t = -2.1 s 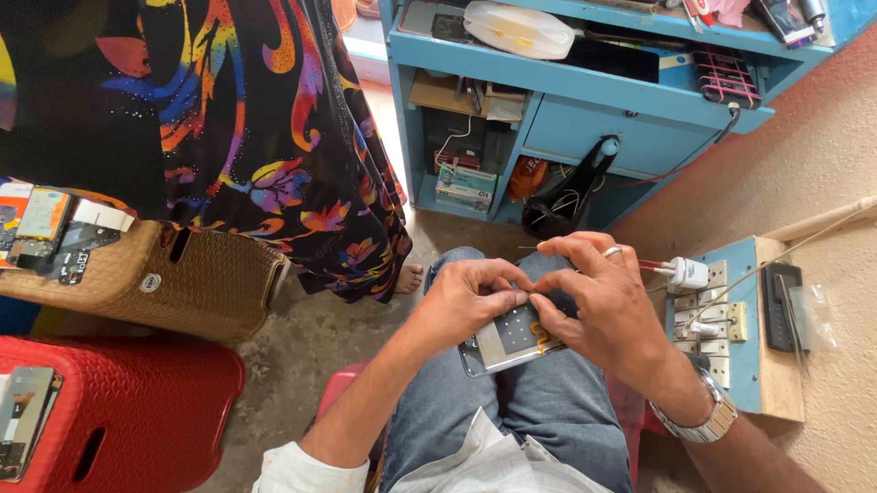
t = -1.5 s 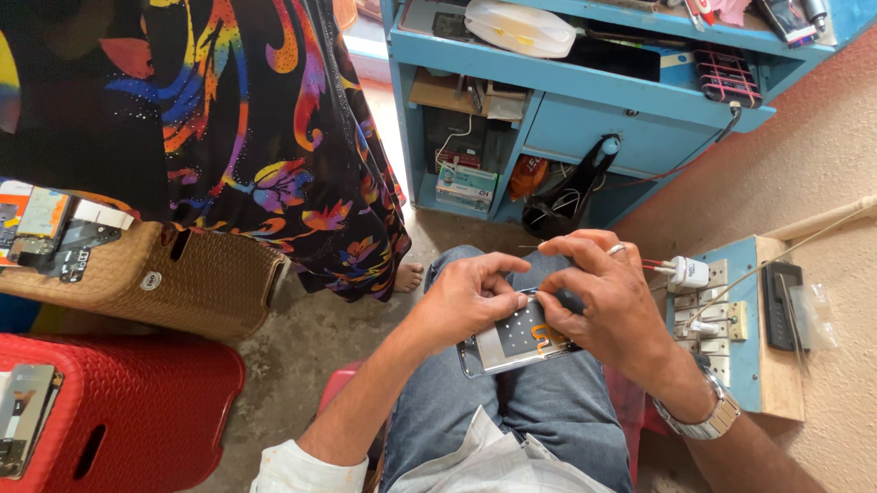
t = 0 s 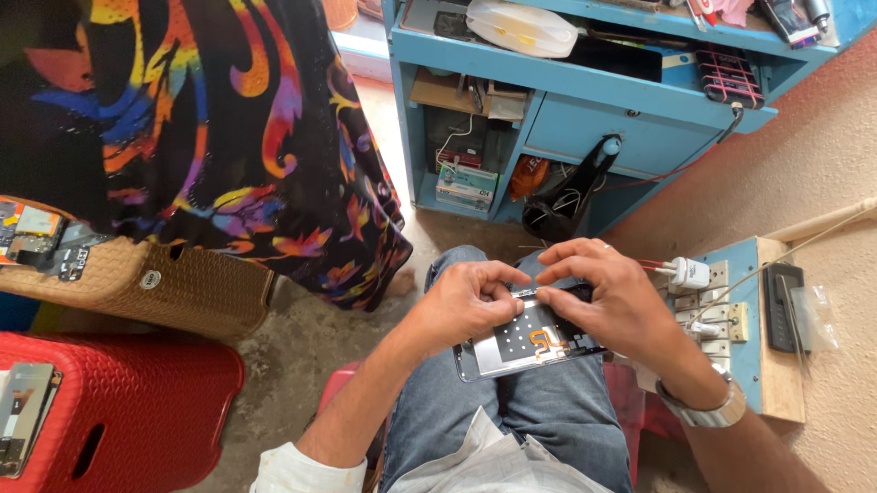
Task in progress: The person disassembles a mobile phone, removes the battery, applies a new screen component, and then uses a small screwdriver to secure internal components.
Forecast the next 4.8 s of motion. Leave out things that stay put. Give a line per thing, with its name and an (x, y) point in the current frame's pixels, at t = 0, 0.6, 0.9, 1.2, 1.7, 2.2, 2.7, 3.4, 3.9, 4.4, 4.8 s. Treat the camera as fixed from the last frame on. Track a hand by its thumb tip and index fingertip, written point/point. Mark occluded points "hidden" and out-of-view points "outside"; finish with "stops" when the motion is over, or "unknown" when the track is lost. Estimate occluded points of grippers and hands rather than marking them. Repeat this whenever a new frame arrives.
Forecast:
blue-edged phone mid-frame: (529, 336) (530, 337) (529, 337) (532, 323) (535, 335) (528, 346) (524, 347) (532, 323) (547, 275) (555, 255) (553, 256)
left hand: (518, 307)/(524, 286) (517, 311)/(522, 300) (525, 302)/(511, 298) (530, 309)/(516, 270) (531, 323)/(517, 306) (524, 328)/(507, 311) (516, 325)/(494, 302) (525, 311)/(503, 305) (546, 265)/(507, 268) (556, 240)/(512, 253) (554, 240)/(510, 253)
right hand: (545, 298)/(546, 280) (549, 299)/(548, 291) (540, 300)/(549, 289) (544, 308)/(572, 285) (543, 320)/(576, 313) (534, 311)/(553, 301) (526, 313)/(547, 303) (540, 302)/(574, 300) (555, 260)/(604, 265) (570, 235)/(620, 243) (567, 236)/(618, 247)

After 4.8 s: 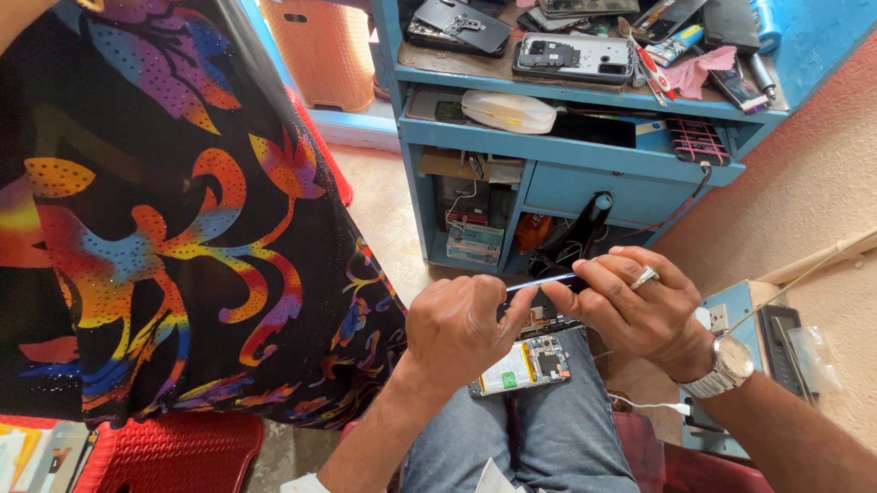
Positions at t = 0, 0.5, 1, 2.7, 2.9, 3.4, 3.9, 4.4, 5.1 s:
blue-edged phone mid-frame: (534, 307) (533, 306) (534, 305) (533, 317) (532, 316) (533, 314) (561, 288) (556, 286) (551, 288)
left hand: (535, 292)/(494, 305) (534, 292)/(493, 305) (529, 286)/(490, 300) (528, 259)/(507, 246) (517, 307)/(484, 312) (525, 304)/(486, 311) (543, 296)/(547, 294) (545, 315)/(535, 299) (527, 296)/(525, 294)
right hand: (547, 289)/(591, 298) (548, 290)/(588, 296) (546, 289)/(589, 293) (537, 302)/(584, 307) (538, 302)/(583, 307) (539, 302)/(584, 305) (571, 287)/(586, 302) (563, 289)/(584, 302) (556, 293)/(581, 306)

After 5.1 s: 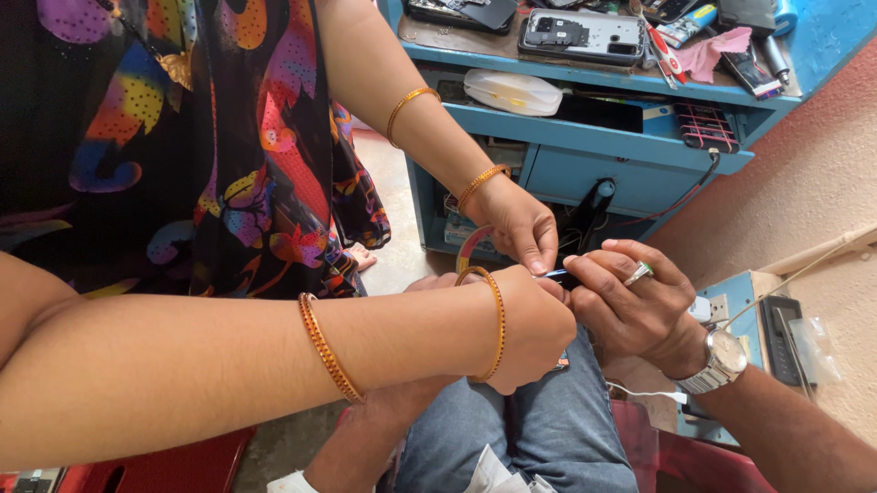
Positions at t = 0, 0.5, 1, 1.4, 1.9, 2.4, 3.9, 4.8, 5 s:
blue-edged phone mid-frame: (554, 277) (547, 277) (547, 277) (560, 279) (562, 278) (562, 280) (522, 302) (521, 306) (512, 317)
left hand: (529, 285)/(527, 283) (519, 272)/(529, 289) (522, 286)/(532, 301) (517, 281)/(520, 295) (513, 281)/(521, 295) (512, 281)/(521, 294) (510, 287)/(512, 267) (511, 290)/(500, 278) (498, 291)/(488, 274)
right hand: (559, 282)/(583, 295) (537, 285)/(581, 293) (536, 284)/(582, 291) (559, 282)/(586, 297) (555, 284)/(591, 298) (547, 284)/(586, 300) (531, 284)/(580, 294) (527, 287)/(574, 297) (542, 282)/(582, 277)

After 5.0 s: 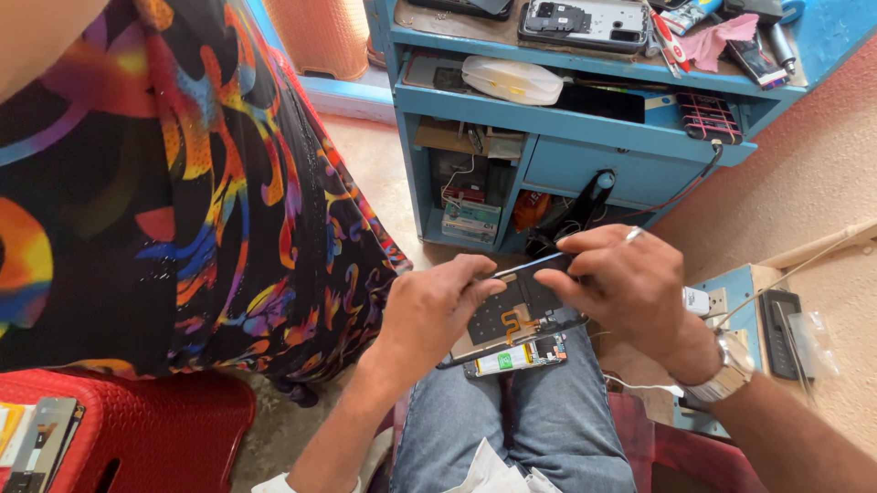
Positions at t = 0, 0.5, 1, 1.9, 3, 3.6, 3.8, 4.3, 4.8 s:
blue-edged phone mid-frame: (513, 310) (538, 318) (549, 382) (527, 341) (542, 326) (536, 332) (529, 327) (522, 334) (509, 313)
left hand: (497, 283)/(487, 265) (506, 311)/(496, 298) (539, 378)/(533, 382) (511, 381)/(510, 296) (497, 449)/(513, 347) (482, 471)/(492, 383) (485, 471)/(482, 382) (501, 378)/(520, 317) (495, 339)/(516, 317)
right hand: (543, 274)/(584, 268) (568, 358)/(561, 293) (599, 363)/(593, 346) (583, 318)/(559, 325) (601, 315)/(587, 307) (594, 318)/(580, 311) (586, 318)/(574, 313) (573, 315)/(554, 315) (549, 324)/(541, 313)

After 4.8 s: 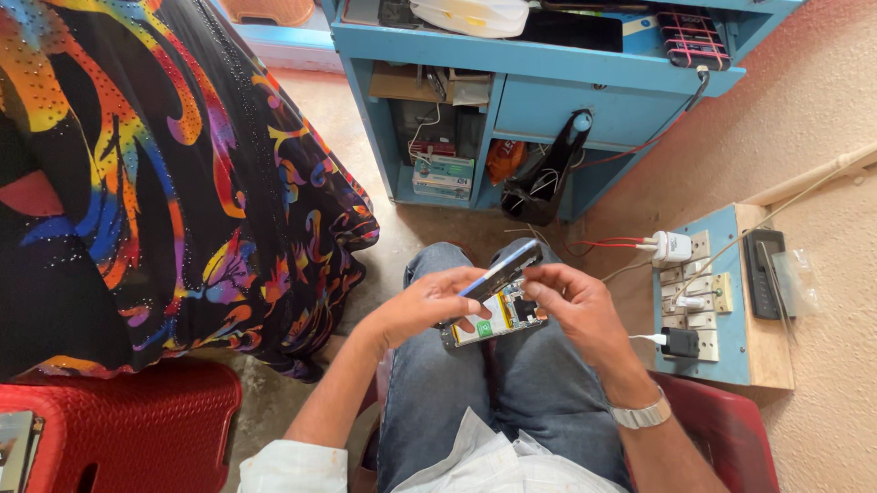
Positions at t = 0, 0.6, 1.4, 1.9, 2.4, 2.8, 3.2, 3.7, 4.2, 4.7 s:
blue-edged phone mid-frame: (491, 279) (485, 278) (484, 266) (483, 267) (474, 262) stops
left hand: (476, 308)/(498, 282) (470, 289)/(493, 281) (466, 264)/(483, 253) (456, 264)/(467, 238) (493, 304)/(499, 285) (485, 309)/(488, 296) stops
right hand: (533, 286)/(524, 275) (505, 285)/(503, 270) (508, 296)/(511, 287) (505, 297)/(508, 287) (505, 301)/(507, 291) (533, 291)/(535, 276) (529, 307)/(528, 293) (518, 311)/(512, 293) (515, 309)/(513, 293) (517, 315)/(505, 290)

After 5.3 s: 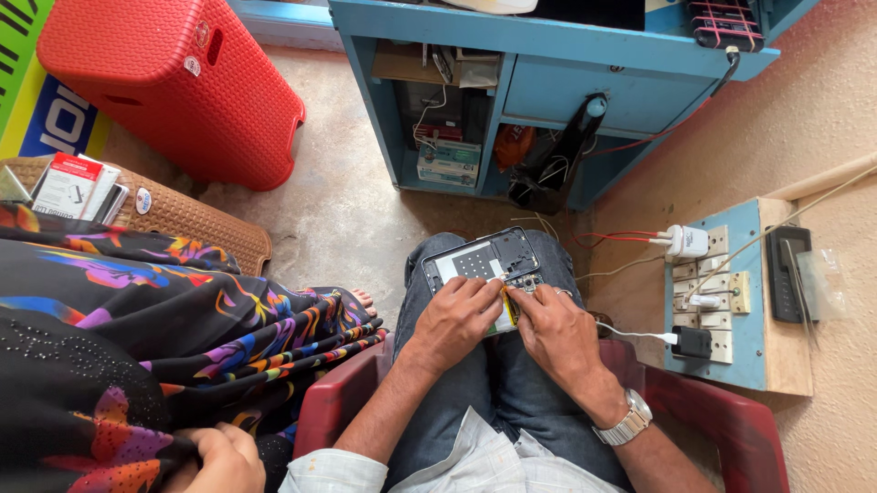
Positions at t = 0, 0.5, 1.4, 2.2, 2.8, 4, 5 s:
blue-edged phone mid-frame: (480, 262) (480, 261) (480, 261) (477, 257) (487, 255) (495, 295) (500, 301)
left hand: (490, 315)/(495, 298) (491, 315)/(496, 297) (490, 316)/(496, 298) (494, 311)/(496, 285) (469, 257)/(465, 204) (498, 331)/(511, 294) (492, 294)/(485, 277)
right hand: (521, 314)/(511, 288) (526, 309)/(520, 294) (519, 310)/(514, 292) (569, 284)/(554, 270) (575, 276)/(577, 257) (555, 283)/(552, 264) (550, 292)/(548, 277)

